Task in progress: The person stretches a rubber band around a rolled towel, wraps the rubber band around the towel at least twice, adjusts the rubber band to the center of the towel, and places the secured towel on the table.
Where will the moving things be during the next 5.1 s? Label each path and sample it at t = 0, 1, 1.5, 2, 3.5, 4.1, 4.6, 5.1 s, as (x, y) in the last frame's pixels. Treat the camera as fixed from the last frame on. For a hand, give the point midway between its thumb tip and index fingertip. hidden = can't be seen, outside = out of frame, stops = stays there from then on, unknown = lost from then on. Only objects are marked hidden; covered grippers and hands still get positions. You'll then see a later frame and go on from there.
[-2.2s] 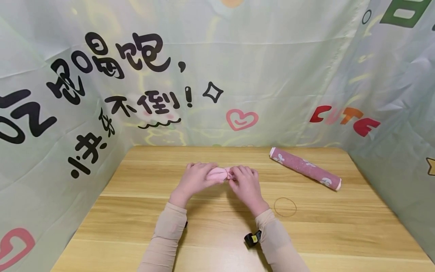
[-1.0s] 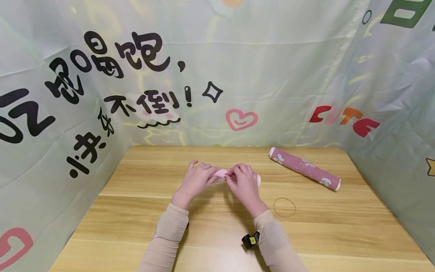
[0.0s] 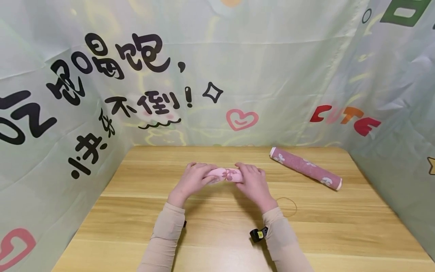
light pink rolled towel: (225, 175) (225, 170) (226, 159) (225, 153) (225, 158) stops
thin brown rubber band: (227, 175) (229, 170) (233, 159) (231, 153) (228, 158) stops
left hand: (221, 174) (215, 171) (210, 158) (211, 152) (212, 157) (220, 154) (233, 156) (252, 158)
right hand: (239, 175) (247, 171) (251, 160) (247, 154) (243, 158) (252, 164) (270, 177) (293, 188)

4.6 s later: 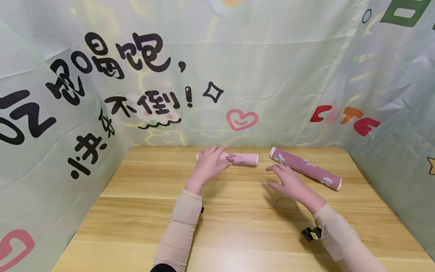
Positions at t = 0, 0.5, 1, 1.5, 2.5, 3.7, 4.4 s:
left hand: (234, 156) (253, 157) (274, 157) (293, 159) (318, 164) (318, 176) (317, 175)
right hand: (271, 177) (293, 188) (303, 192) (303, 197) (300, 205) (302, 211) (307, 205)

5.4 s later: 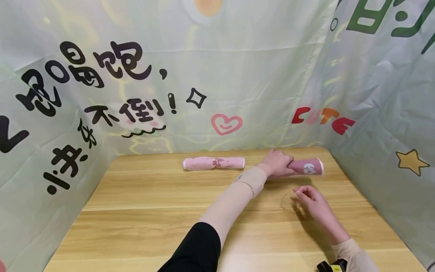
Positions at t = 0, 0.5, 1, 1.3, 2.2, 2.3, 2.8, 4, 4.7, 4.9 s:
mauve patterned rolled towel: (281, 168) (273, 171) (263, 172) (255, 173) (234, 173) (230, 173) (220, 172) (213, 171) (222, 180) (223, 180)
thin brown rubber band: (290, 201) (295, 198) (299, 195) (309, 188) (298, 174) (296, 174) (287, 173) (249, 176) (248, 173) (246, 173)
left hand: (297, 170) (291, 172) (281, 173) (275, 173) (251, 171) (248, 171) (236, 168) (228, 166) (239, 178) (240, 178)
right hand: (302, 194) (305, 190) (313, 185) (320, 179) (309, 164) (307, 163) (293, 164) (252, 168) (250, 169) (248, 172)

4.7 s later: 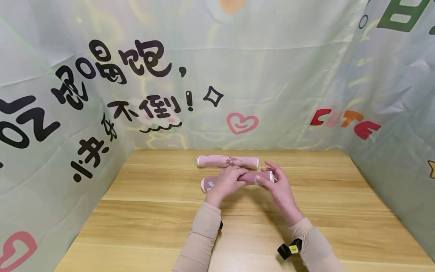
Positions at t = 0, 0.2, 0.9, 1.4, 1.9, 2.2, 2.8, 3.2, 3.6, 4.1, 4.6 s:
mauve patterned rolled towel: (236, 179) (237, 179) (238, 178) (238, 178) (234, 180) (228, 176) stops
thin brown rubber band: (262, 174) (260, 174) (258, 177) (256, 178) (252, 179) (249, 181) (245, 182) (246, 183) (250, 180) (243, 180) (242, 191)
left hand: (253, 178) (254, 179) (257, 175) (261, 174) (258, 173) (251, 167) (245, 161) (243, 160) (244, 160) (239, 158) (237, 157)
right hand: (265, 170) (262, 173) (265, 176) (264, 176) (260, 179) (255, 188) (249, 190) (262, 183) (264, 174) (251, 181) (241, 190)

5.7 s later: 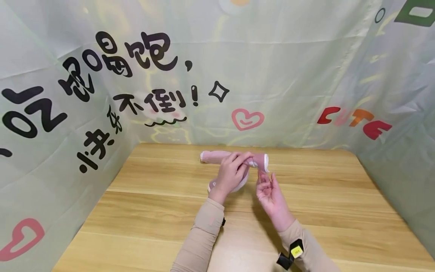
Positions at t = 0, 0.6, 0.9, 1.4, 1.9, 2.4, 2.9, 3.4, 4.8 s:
mauve patterned rolled towel: (236, 171) (232, 171) (230, 172) (231, 176) (235, 178) (235, 180) (236, 180) (234, 178) (240, 177)
thin brown rubber band: (258, 173) (260, 175) (255, 172) (254, 177) (258, 181) (259, 182) (259, 182) (256, 177) (260, 167)
left hand: (253, 158) (255, 164) (253, 164) (255, 173) (257, 178) (256, 179) (255, 178) (253, 175) (263, 168)
right hand: (274, 173) (275, 171) (269, 173) (260, 175) (258, 180) (259, 183) (261, 183) (264, 178) (275, 166)

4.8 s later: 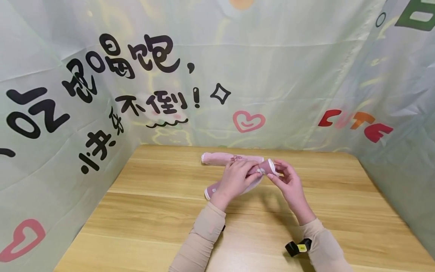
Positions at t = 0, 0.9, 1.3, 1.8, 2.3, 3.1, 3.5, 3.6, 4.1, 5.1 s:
mauve patterned rolled towel: (241, 179) (260, 172) (251, 175) (246, 181) (248, 183) (249, 183) (249, 184) (249, 184) (252, 185) (254, 187)
thin brown rubber band: (262, 169) (258, 152) (241, 154) (229, 162) (228, 172) (229, 173) (230, 174) stops
left hand: (264, 170) (261, 150) (245, 153) (236, 165) (231, 172) stops
right hand: (276, 168) (270, 172) (264, 177) (259, 185) (266, 185) (261, 183) (251, 173) (249, 171) (242, 172) (238, 176)

